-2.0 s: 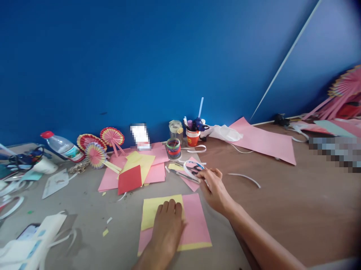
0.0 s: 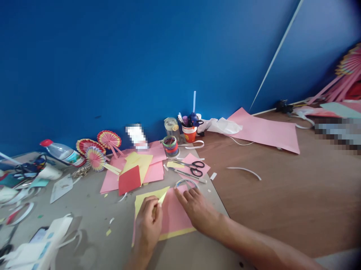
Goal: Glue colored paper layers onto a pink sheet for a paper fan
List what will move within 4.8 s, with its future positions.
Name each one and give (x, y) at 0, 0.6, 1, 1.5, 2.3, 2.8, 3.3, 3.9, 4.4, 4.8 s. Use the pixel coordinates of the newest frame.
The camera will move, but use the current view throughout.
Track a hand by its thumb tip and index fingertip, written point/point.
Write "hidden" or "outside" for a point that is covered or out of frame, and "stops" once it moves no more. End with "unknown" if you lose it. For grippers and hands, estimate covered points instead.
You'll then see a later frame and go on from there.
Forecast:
white double-sided tape roll: (186, 190) (189, 190) (187, 182) (187, 188) (183, 189) (177, 192) (183, 179) (184, 178) (184, 183) (188, 179)
left hand: (157, 204)/(161, 205) (156, 198)/(156, 204) (159, 205)/(162, 206) (166, 198)/(167, 194) (172, 191)/(174, 198) (161, 189)/(166, 187) (174, 199)/(171, 180) (174, 198)/(173, 196) (169, 192)/(168, 196) (168, 193)/(167, 197)
right hand: (190, 209)/(175, 191) (189, 212)/(178, 202) (193, 194)/(177, 181) (194, 183)/(184, 179) (189, 187)/(184, 180) (190, 195)/(187, 200) (185, 194)/(179, 193) (185, 192)/(181, 191) (185, 191)/(188, 194) (194, 188)/(189, 190)

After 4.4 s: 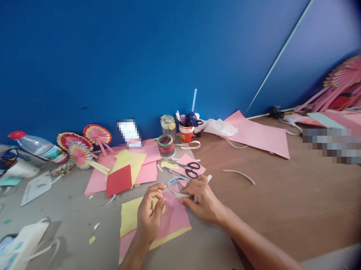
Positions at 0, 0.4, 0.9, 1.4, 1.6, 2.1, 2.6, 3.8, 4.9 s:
white double-sided tape roll: (180, 187) (184, 182) (188, 179) (189, 179) (189, 179) (188, 180) (185, 182) (184, 186) (132, 187)
short white tape strip: hidden hidden (174, 193) (173, 192) (174, 192) (174, 192) (172, 196) (171, 197) (221, 148)
left hand: (163, 197)/(162, 201) (162, 197)/(161, 202) (156, 198)/(155, 201) (152, 197)/(152, 199) (153, 196)/(153, 198) (153, 196)/(153, 198) (154, 196)/(153, 198) (156, 198)/(156, 201) (132, 194)/(133, 193)
right hand: (181, 196)/(183, 199) (190, 192)/(185, 194) (195, 189)/(188, 189) (191, 188)/(190, 189) (191, 188)/(189, 188) (196, 189)/(192, 191) (189, 193)/(188, 195) (190, 195)/(184, 196) (222, 158)/(221, 157)

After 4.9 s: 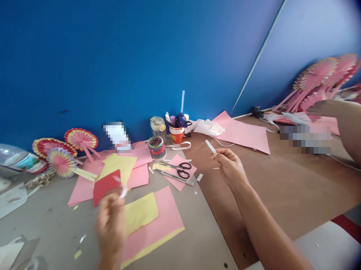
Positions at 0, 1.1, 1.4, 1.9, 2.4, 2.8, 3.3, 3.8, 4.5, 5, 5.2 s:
white double-sided tape roll: (122, 192) (188, 162) stops
short white tape strip: (211, 148) (170, 193) (169, 195) (170, 195) (170, 200) (168, 202) stops
left hand: (123, 199)/(123, 198) (163, 204)/(170, 197) (162, 202)/(169, 199) (164, 204)/(171, 198) (163, 201)/(169, 203) (167, 202)/(168, 206) (164, 205)/(166, 210) (163, 204)/(165, 209) stops
right hand: (212, 158)/(212, 157) (175, 191)/(173, 198) (176, 194)/(174, 199) (175, 193)/(174, 199) (175, 199)/(175, 205) (175, 202)/(174, 207) (174, 203)/(174, 208) (172, 200)/(172, 207) (171, 202)/(170, 209) stops

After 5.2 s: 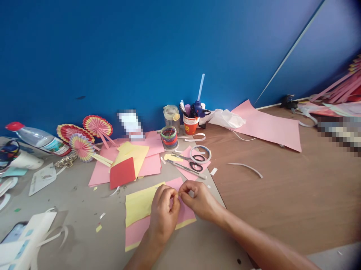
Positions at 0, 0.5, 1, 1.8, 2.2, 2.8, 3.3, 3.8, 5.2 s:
small yellow paper sheet: (146, 203) (146, 203) (146, 203) (146, 203) (146, 203) (146, 203) (146, 203) (144, 201) (145, 193)
short white tape strip: (178, 194) (178, 193) (178, 193) (178, 196) (182, 198) (183, 188) (172, 181) (165, 182) (160, 179)
left hand: (173, 195)/(176, 200) (172, 194)/(176, 200) (174, 193)/(179, 196) (176, 194)/(175, 200) (173, 201)/(175, 203) (164, 187)/(168, 188) (172, 206)/(167, 196) (157, 195)/(158, 200) (149, 191)/(149, 195)
right hand: (183, 194)/(182, 198) (182, 193)/(181, 197) (185, 193)/(183, 197) (187, 189)/(178, 182) (186, 202)/(179, 200) (190, 187)/(191, 193) (177, 180)/(176, 184) (170, 179)/(174, 183) (164, 176)/(168, 181)

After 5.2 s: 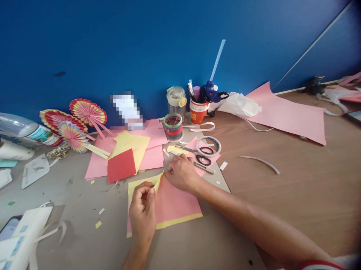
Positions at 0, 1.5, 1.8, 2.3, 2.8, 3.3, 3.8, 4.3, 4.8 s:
small yellow paper sheet: (146, 189) (146, 189) (146, 190) (146, 196) (147, 198) (149, 196) stops
short white tape strip: (163, 173) (163, 173) (164, 172) hidden hidden hidden hidden (177, 171) (175, 172)
left hand: (151, 188)/(151, 191) (153, 187)/(153, 191) (157, 190)/(157, 193) (156, 187)/(163, 179) (159, 187)/(164, 179) (161, 189)/(167, 178) stops

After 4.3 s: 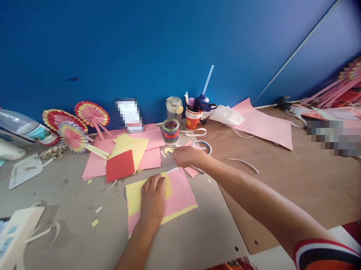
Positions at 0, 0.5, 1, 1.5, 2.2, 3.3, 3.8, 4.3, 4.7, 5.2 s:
short white tape strip: (174, 170) (172, 171) (167, 171) (164, 171) (172, 170) (165, 163) (167, 173) (166, 172) stops
left hand: (159, 188)/(166, 179) (159, 187)/(166, 179) (159, 188)/(166, 178) (159, 188)/(166, 179) (160, 187)/(166, 179) (158, 185)/(158, 190) stops
right hand: (183, 165)/(179, 164) (180, 165)/(175, 166) (177, 165)/(177, 169) (170, 166)/(172, 168) (182, 166)/(181, 167) (174, 167)/(175, 170) (177, 172)/(180, 173) (173, 171)/(176, 173) stops

